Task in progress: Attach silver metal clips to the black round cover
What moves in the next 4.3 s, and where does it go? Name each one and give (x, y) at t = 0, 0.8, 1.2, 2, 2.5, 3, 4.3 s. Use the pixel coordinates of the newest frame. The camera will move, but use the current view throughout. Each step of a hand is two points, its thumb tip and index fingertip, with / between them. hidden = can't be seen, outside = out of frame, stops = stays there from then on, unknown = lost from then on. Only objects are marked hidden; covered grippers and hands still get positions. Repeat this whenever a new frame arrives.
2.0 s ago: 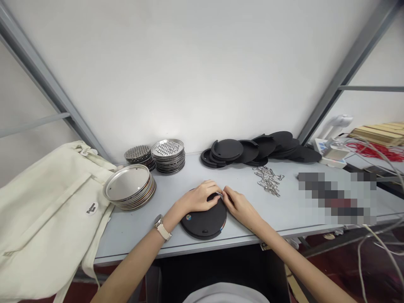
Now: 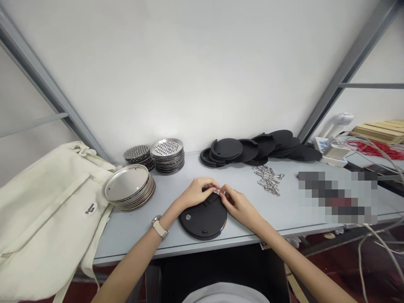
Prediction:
left hand: (216, 188)/(221, 190) (217, 199)/(222, 194) (218, 198)/(220, 197) (216, 188)/(219, 192) (220, 197)/(221, 194) stops

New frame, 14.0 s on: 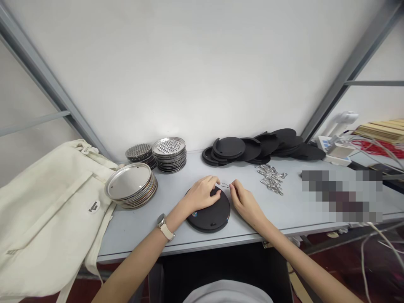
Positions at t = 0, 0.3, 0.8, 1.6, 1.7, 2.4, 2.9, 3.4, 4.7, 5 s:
left hand: (219, 192)/(221, 187) (221, 199)/(223, 188) (221, 199)/(221, 194) (219, 189)/(223, 192) (220, 189)/(223, 191) (220, 199)/(214, 199) (220, 200)/(213, 200) (220, 200)/(214, 200) (219, 201)/(209, 203) (219, 201)/(210, 203)
right hand: (231, 187)/(233, 193) (226, 193)/(227, 199) (225, 197)/(228, 203) (225, 193)/(225, 197) (225, 193)/(224, 197) (226, 192)/(226, 197) (232, 183)/(231, 187) (229, 186)/(229, 191) (224, 192)/(219, 192) (224, 192)/(219, 195)

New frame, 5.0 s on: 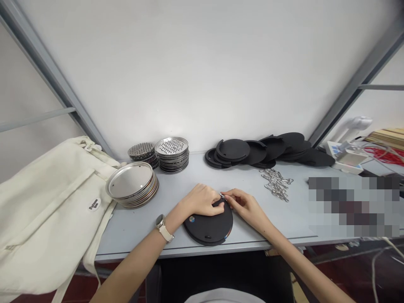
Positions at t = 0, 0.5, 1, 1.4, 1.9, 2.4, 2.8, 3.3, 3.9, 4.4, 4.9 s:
right hand: (227, 196)/(221, 198) (228, 195)/(227, 202) (227, 195)/(231, 205) (227, 195)/(232, 206) (226, 195)/(232, 206) (226, 195)/(232, 205) (226, 195)/(233, 205) (226, 196)/(232, 205) (225, 196)/(230, 206) (225, 196)/(231, 206) (226, 196)/(229, 204)

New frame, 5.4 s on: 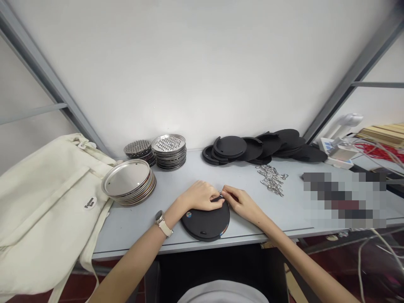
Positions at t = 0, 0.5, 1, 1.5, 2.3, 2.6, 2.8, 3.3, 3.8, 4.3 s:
left hand: (222, 201)/(209, 203) (222, 202)/(210, 203) (222, 202)/(209, 204) (222, 202)/(210, 204) (222, 202)/(209, 204) (222, 202)/(209, 204) (222, 201)/(208, 203) (222, 200)/(208, 202) (220, 201)/(208, 203) (223, 200)/(229, 189)

